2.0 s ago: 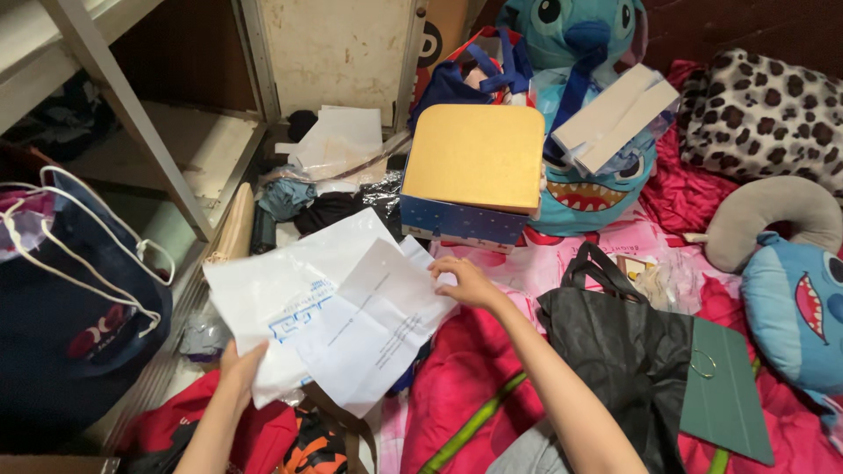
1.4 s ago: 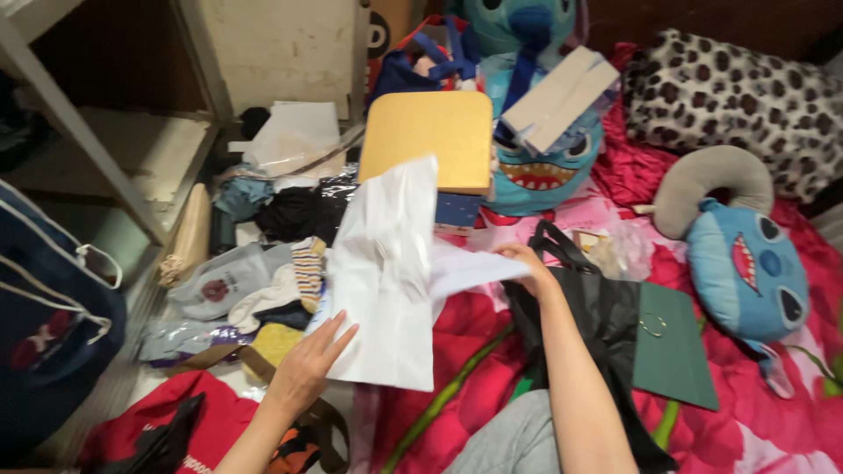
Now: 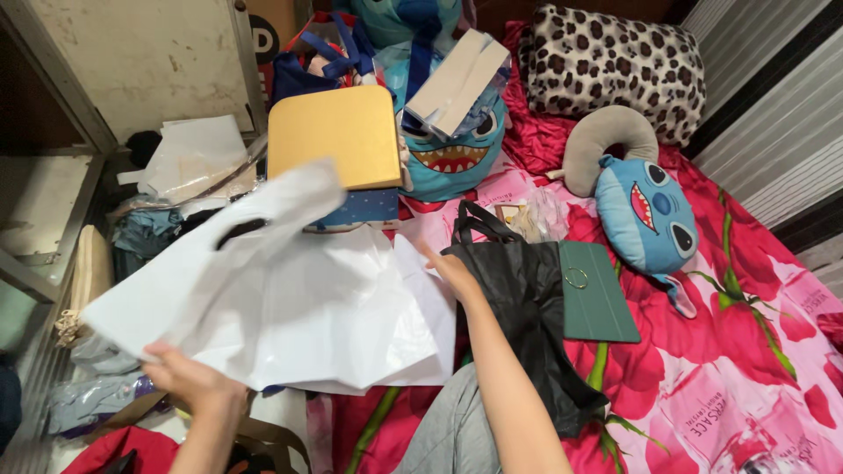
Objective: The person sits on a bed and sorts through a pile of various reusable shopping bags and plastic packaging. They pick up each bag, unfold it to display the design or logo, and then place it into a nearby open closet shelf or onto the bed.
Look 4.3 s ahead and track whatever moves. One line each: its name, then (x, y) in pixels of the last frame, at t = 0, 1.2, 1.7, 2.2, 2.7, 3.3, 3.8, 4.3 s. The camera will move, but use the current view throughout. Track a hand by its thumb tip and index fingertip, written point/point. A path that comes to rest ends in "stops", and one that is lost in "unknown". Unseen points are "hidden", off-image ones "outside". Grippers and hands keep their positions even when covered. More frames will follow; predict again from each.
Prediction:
white plastic bag with blue logo: (224, 283) (261, 303) (330, 312) (386, 174) hidden hidden hidden hidden
white 'daily of princess' plastic bag: (389, 316) (410, 315) (415, 274) (439, 90) (369, 337) (402, 343) (398, 332) (466, 331)
black tote bag: (520, 316) (520, 316) (520, 316) (520, 316) (520, 316) (572, 346) (633, 369) (633, 369)
green fabric bag: hidden hidden hidden hidden hidden (471, 281) (471, 281) (635, 340)
left hand: (151, 344)/(161, 334) (304, 314)/(313, 286) (391, 420)/(402, 365) (262, 230)/(335, 225) (263, 320)/(273, 315) (331, 327)/(335, 318) (321, 302)/(329, 294) (402, 278)/(408, 268)
right hand: (421, 247)/(427, 270) (436, 240)/(430, 262) (432, 255)/(428, 245) (510, 133)/(498, 123) (383, 461)/(362, 441) (627, 350)/(651, 338) (627, 365)/(632, 355) (652, 351)/(616, 343)

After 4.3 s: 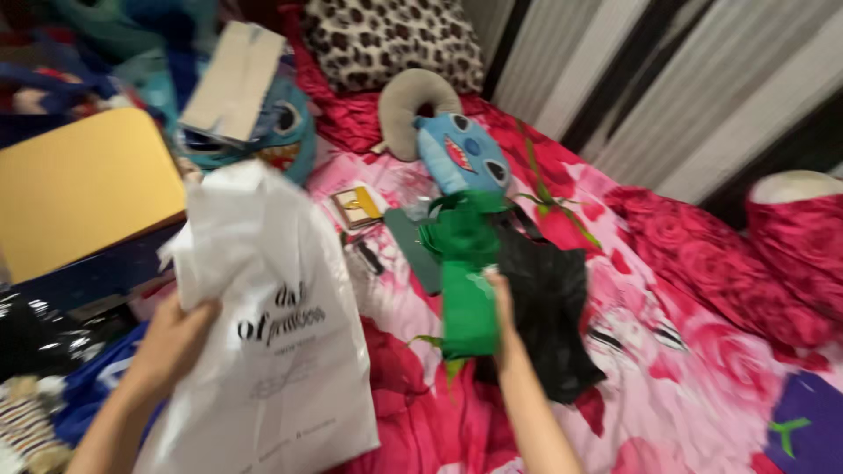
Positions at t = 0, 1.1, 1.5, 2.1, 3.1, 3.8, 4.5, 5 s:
white 'daily of princess' plastic bag: (270, 336) (272, 359) stops
green fabric bag: (466, 270) (472, 305) stops
blue tote bag with white print: (95, 388) (95, 388) (95, 423) (78, 404) (39, 361) (177, 393) (242, 335) (226, 349)
left hand: (214, 306)/(222, 292) outside outside outside outside (134, 442)/(155, 458) (140, 401)/(125, 402) (155, 448)/(186, 436)
right hand: (489, 272)/(463, 278) (248, 341)/(235, 326) (156, 419)/(146, 395) (175, 304)/(140, 306) (297, 185)/(289, 173) (295, 330)/(296, 330) (374, 274)/(382, 263) (352, 307)/(360, 298)

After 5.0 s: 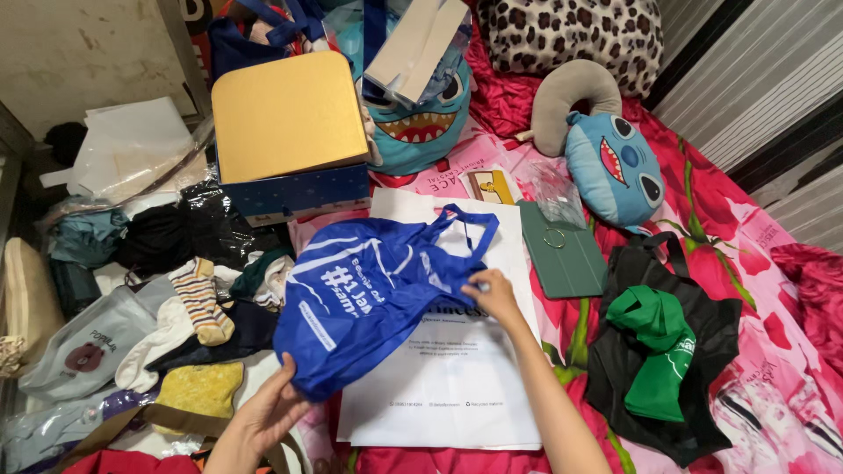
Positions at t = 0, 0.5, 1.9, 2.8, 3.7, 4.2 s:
blue tote bag with white print: (369, 296) (375, 292) (326, 276) (393, 208) (396, 326) (384, 305)
left hand: (288, 359)/(306, 356) (260, 362)/(266, 357) (224, 298)/(210, 283) (243, 274)/(255, 252) (309, 297)/(284, 290) (262, 272)/(268, 264)
right hand: (464, 289)/(472, 282) (509, 259)/(512, 265) (448, 279)/(454, 261) (553, 205)/(553, 189) (430, 255)/(426, 231) (449, 207)/(445, 202)

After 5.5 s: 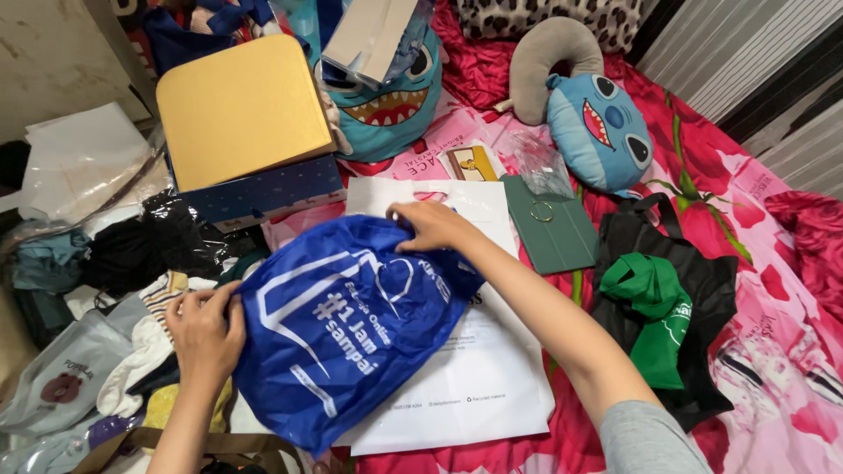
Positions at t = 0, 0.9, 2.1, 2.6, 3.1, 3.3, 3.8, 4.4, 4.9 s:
blue tote bag with white print: (345, 323) (378, 376) (321, 311) (323, 291) (342, 289) (390, 268) (402, 293) (410, 288) (735, 248)
left hand: (240, 299)/(240, 281) (264, 385)/(269, 380) (145, 379)/(164, 364) (168, 355)/(168, 330) (179, 367)/(206, 360) (262, 359)/(248, 352) (334, 350)/(336, 343) (328, 336)/(329, 341) (623, 227)/(616, 201)
right hand: (401, 244)/(392, 216) (417, 284)/(421, 273) (469, 252)/(468, 238) (446, 198)/(442, 191) (451, 140)/(453, 135) (449, 94)/(448, 91) (437, 179)/(445, 163) (488, 326)/(491, 315) outside

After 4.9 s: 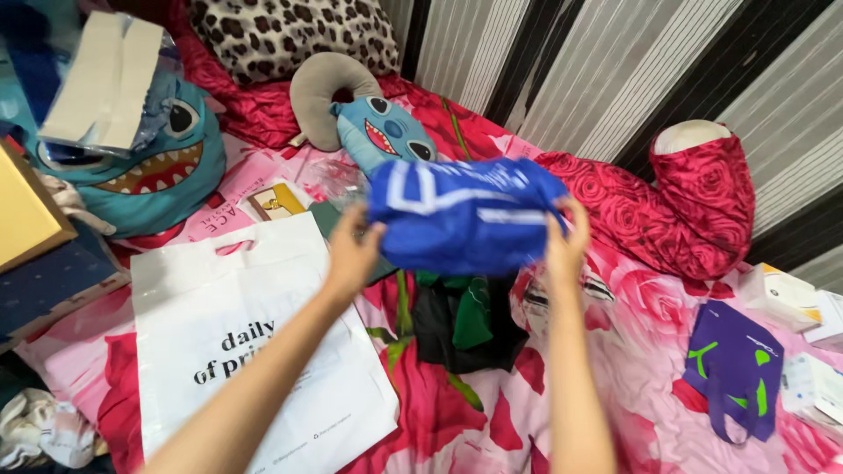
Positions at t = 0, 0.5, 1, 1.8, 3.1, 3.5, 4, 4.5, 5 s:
blue tote bag with white print: (468, 215) (455, 278) (393, 272) stops
left hand: (382, 226)/(371, 205) (152, 376)/(143, 373) outside outside outside outside outside outside outside
right hand: (550, 218)/(559, 204) (467, 261)/(474, 242) outside/(55, 465) outside outside outside outside outside outside

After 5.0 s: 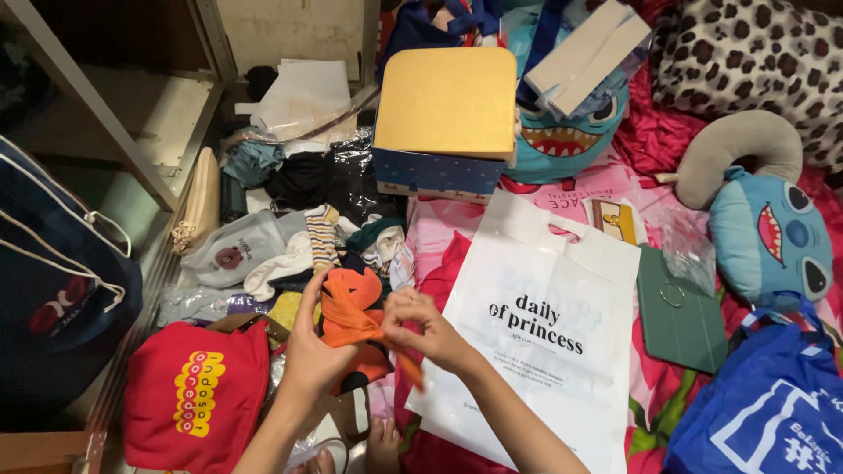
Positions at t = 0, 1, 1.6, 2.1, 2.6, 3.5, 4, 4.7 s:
black and orange bag: (353, 327) (359, 306) (361, 298) (332, 341) (344, 291) (364, 259) (326, 255) (430, 327)
left hand: (364, 332)/(331, 267) (328, 306)/(341, 265) (294, 286)/(290, 278) (325, 236)/(319, 232) (124, 231)/(93, 237) (309, 277)/(357, 291) (320, 316)/(361, 298) (391, 352)/(380, 314)
right hand: (387, 333)/(392, 335) (389, 317)/(389, 287) (417, 310)/(430, 243) (406, 326)/(374, 339) (491, 318)/(422, 285) (379, 364)/(367, 347) (370, 338)/(376, 288) (421, 326)/(415, 305)

